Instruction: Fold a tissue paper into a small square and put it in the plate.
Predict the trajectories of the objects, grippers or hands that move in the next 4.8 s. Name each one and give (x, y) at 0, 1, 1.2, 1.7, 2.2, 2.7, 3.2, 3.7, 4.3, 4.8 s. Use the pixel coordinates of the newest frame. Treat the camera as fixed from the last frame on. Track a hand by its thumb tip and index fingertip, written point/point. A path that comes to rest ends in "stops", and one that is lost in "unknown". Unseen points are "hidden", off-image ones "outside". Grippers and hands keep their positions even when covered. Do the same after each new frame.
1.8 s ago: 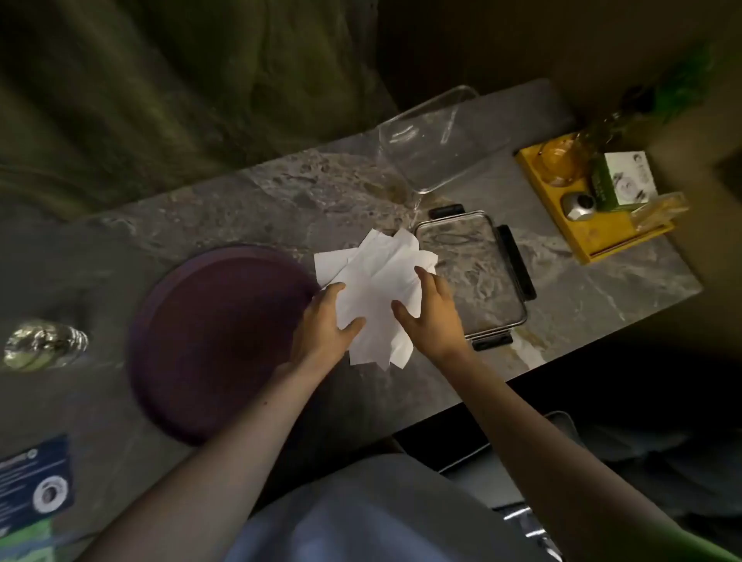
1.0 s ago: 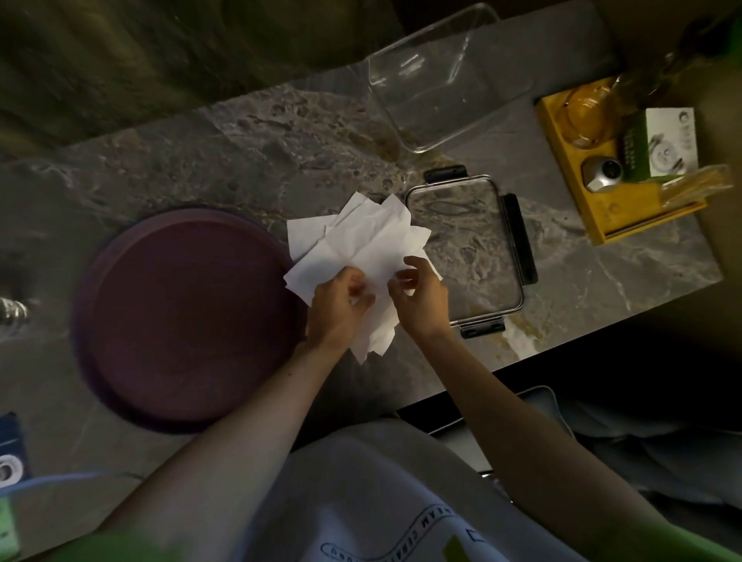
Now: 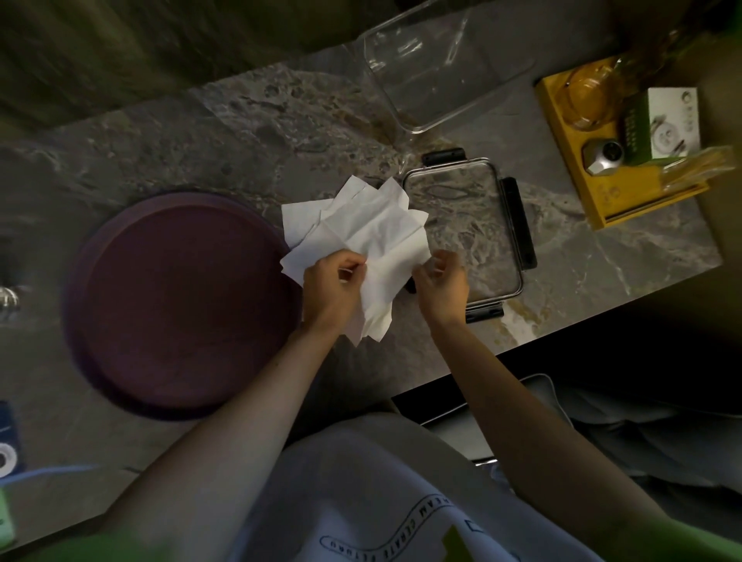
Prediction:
white tissue paper: (362, 246) (326, 256) (280, 240) (227, 298) (155, 328) (112, 322) (86, 299) (80, 303) (111, 303) (92, 332)
left hand: (363, 265)/(365, 264) (261, 269)/(251, 252) (183, 267)/(175, 242) (82, 306)/(109, 289) outside outside outside outside outside outside
right hand: (417, 265)/(431, 257) (319, 231)/(307, 228) (274, 238)/(265, 240) (184, 250)/(142, 276) (109, 245)/(38, 293) (104, 356)/(78, 301) (98, 330)/(55, 207) (53, 298)/(55, 302) outside (1, 346)/outside

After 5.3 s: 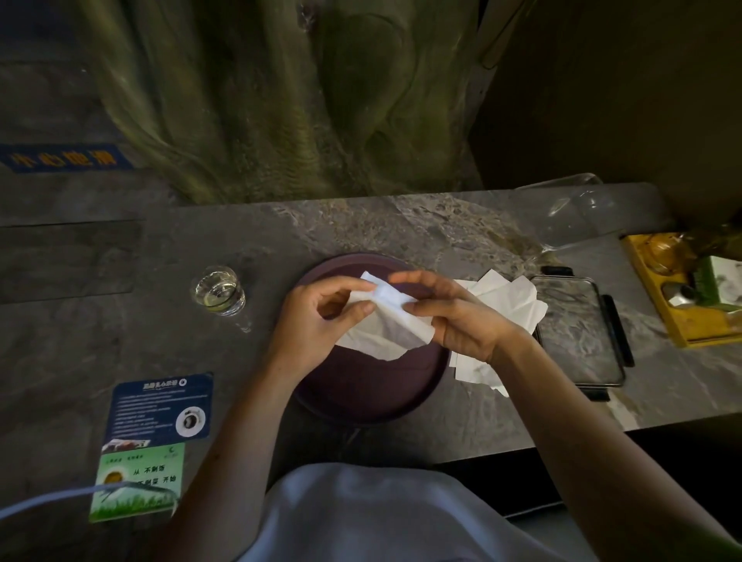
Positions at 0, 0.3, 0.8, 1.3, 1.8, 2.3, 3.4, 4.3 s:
white tissue paper: (385, 321) (384, 322) (373, 316) (385, 321) (376, 315) (378, 306) stops
left hand: (372, 305)/(376, 287) (372, 302)/(373, 290) (361, 290)/(360, 290) (362, 302)/(348, 264) (348, 296)/(349, 285) (356, 308)/(351, 278) (347, 296)/(348, 292) (350, 308)/(353, 306)
right hand: (405, 310)/(387, 280) (402, 304)/(385, 287) (387, 320)/(380, 297) (415, 285)/(406, 284) (400, 314)/(416, 252) (398, 319)/(397, 286) (398, 294)/(403, 297) (398, 301)/(402, 295)

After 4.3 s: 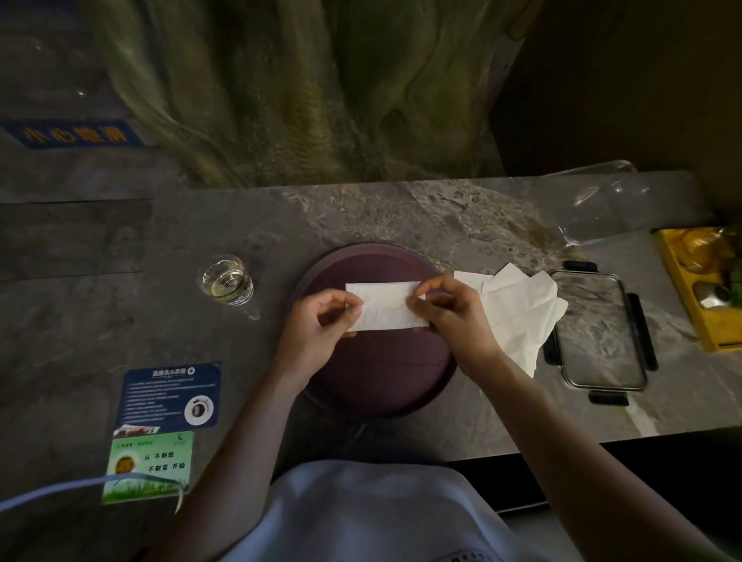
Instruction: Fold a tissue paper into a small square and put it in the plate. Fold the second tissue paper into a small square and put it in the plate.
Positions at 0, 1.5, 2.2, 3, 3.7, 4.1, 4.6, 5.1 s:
white tissue paper: (385, 306) (372, 266) stops
white tissue paper: (519, 319) (519, 319) (519, 319) (519, 319) (510, 317) (519, 306) (505, 324) (408, 351)
left hand: (359, 308)/(363, 306) (361, 291)/(352, 270) (365, 289)/(353, 269) (478, 336)/(457, 310) (474, 327)/(471, 315) (482, 319)/(468, 305) (490, 304)/(466, 285) (392, 337)/(395, 323)
right hand: (410, 301)/(415, 295) (396, 285)/(394, 273) (420, 288)/(415, 266) (518, 340)/(536, 322) (530, 341)/(525, 341) (544, 322)/(543, 323) (546, 301)/(551, 309) (454, 330)/(426, 329)

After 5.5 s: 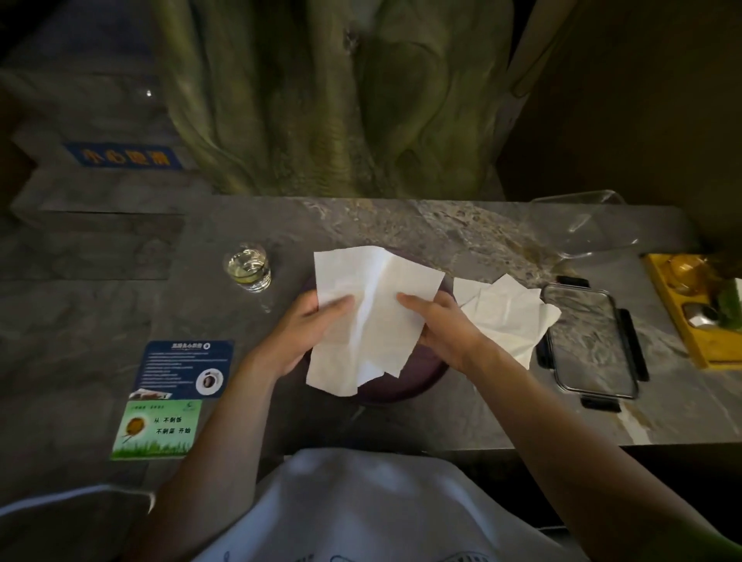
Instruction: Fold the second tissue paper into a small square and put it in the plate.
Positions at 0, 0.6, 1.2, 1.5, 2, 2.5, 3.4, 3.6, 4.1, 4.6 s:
white tissue paper: (369, 315) (360, 310) (364, 295) (369, 284) (377, 306) (362, 312) (373, 282) (373, 285) (377, 290) (377, 293)
left hand: (351, 300)/(360, 295) (311, 286)/(313, 278) (314, 271)/(314, 263) (315, 268)/(313, 270) (324, 291)/(319, 268) (317, 302)/(320, 285) (298, 270)/(321, 270) (316, 277)/(325, 272) (357, 281)/(353, 247) (351, 271)/(349, 254)
right hand: (397, 295)/(392, 290) (410, 294)/(416, 261) (420, 275)/(424, 271) (422, 268)/(428, 269) (424, 271)/(416, 276) (419, 320)/(403, 295) (446, 269)/(425, 265) (429, 279)/(424, 263) (391, 289)/(392, 277) (383, 287)/(382, 274)

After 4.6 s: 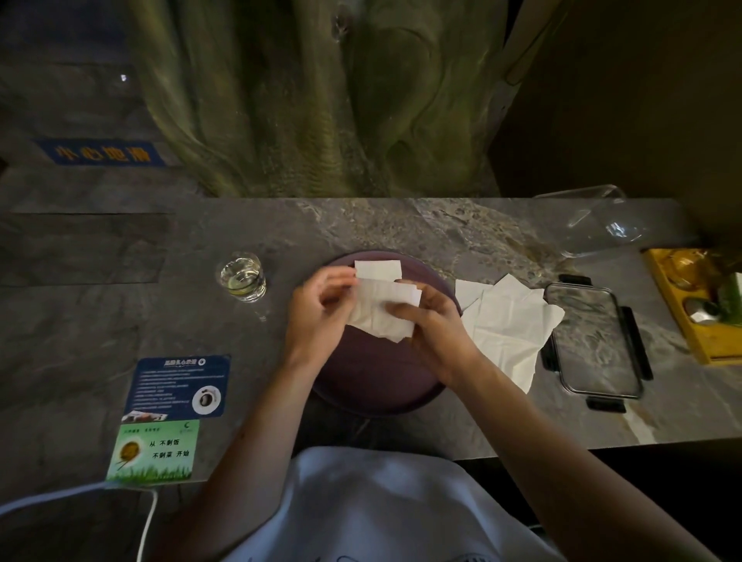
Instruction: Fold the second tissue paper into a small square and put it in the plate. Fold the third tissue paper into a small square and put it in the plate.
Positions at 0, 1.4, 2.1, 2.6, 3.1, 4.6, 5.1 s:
white tissue paper: (384, 309) (347, 318) (331, 299) (327, 298) (322, 303) stops
left hand: (355, 287)/(353, 270) (325, 320)/(318, 300) (317, 304)/(312, 290) (333, 330)/(324, 304) (339, 332)/(327, 304) (503, 329)/(488, 317) (527, 314)/(533, 308)
right hand: (390, 304)/(388, 287) (366, 316)/(366, 308) (352, 289)/(349, 282) (361, 299)/(352, 289) (405, 311)/(393, 308) (516, 337)/(516, 326) (536, 307)/(521, 312)

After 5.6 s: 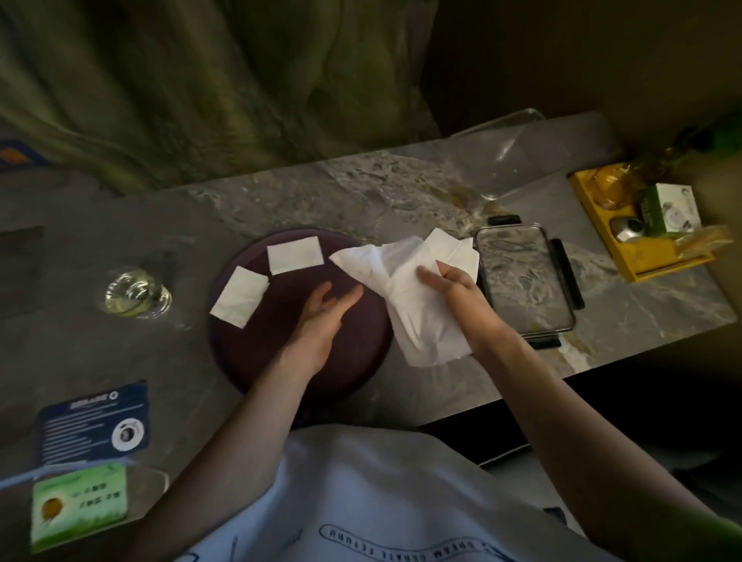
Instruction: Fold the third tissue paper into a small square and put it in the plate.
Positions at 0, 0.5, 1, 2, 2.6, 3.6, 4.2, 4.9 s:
white tissue paper: (412, 292) (298, 311) (265, 314) (251, 283) (257, 274) (244, 246) (266, 249) (244, 257)
left hand: (357, 290)/(338, 284) (257, 321)/(273, 305) (193, 308)/(194, 303) (161, 309)/(167, 298) (136, 266)/(175, 289) (141, 267)/(157, 249) (198, 269)/(173, 220) (226, 219)/(228, 204)
right hand: (415, 268)/(402, 271) (334, 262)/(319, 265) (321, 286)/(303, 264) (335, 269)/(293, 266) (346, 248)/(303, 250) (347, 214)/(303, 215) (302, 203)/(282, 160) (273, 171)/(270, 154)

